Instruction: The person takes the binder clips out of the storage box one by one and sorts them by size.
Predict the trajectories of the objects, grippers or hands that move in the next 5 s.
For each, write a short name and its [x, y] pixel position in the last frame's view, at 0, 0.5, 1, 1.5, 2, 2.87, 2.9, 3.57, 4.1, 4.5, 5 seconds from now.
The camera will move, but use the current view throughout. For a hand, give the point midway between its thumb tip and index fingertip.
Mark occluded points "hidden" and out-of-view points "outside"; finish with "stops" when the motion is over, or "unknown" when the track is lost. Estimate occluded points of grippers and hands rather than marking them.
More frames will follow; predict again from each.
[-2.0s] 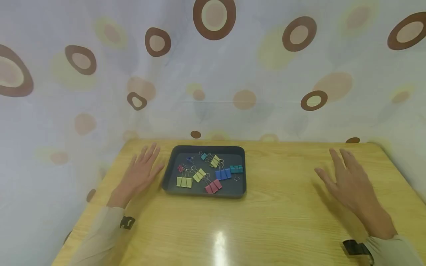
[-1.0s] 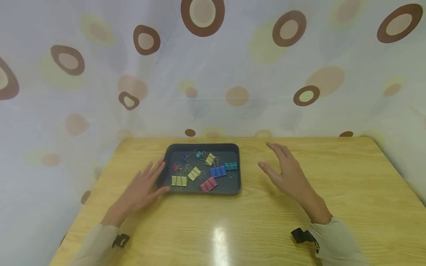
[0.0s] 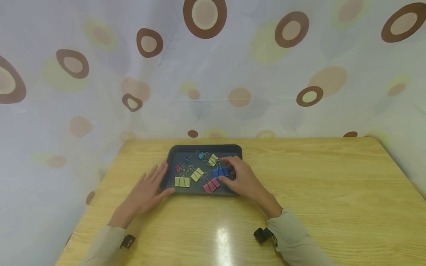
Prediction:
large pink binder clip: [212, 185] [212, 185] [211, 185] [208, 186] [210, 182] [248, 154] [250, 153] [265, 151] [267, 153] stops
right hand: [225, 168] [217, 177] [217, 182] [217, 184] [218, 177] [255, 152] [257, 151] [272, 150] [275, 151] [276, 151] [276, 146]

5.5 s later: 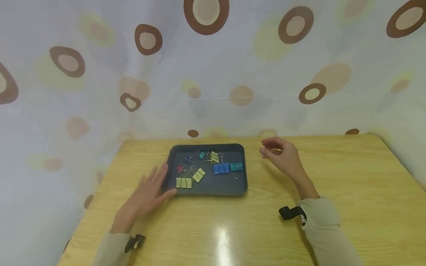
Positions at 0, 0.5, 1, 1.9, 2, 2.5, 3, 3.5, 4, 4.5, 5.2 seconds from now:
large blue binder clip: [222, 168] [222, 168] [222, 168] [220, 169] [220, 170] [218, 172] [224, 167] [238, 163] [254, 163] [277, 156] [295, 151]
right hand: [264, 146] [245, 154] [232, 160] [224, 168] [224, 168] [224, 168] [230, 164] [242, 161] [259, 161] [282, 152] [299, 148]

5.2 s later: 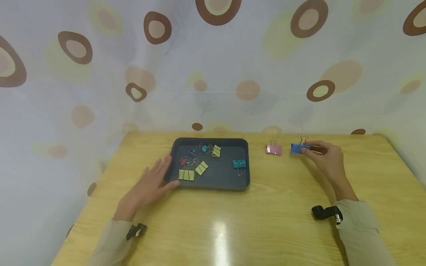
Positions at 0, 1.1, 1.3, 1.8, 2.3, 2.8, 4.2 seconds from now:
right hand: [304, 147] [305, 149] [305, 148] [310, 143] [299, 140] [279, 142] [218, 165]

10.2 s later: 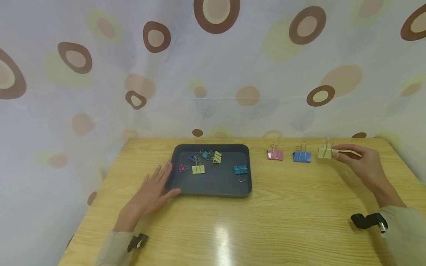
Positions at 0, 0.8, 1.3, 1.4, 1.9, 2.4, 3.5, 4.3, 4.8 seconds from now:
right hand: [334, 151] [334, 154] [337, 153] [339, 152] [326, 150] [303, 153] [245, 154] [216, 162] [209, 166]

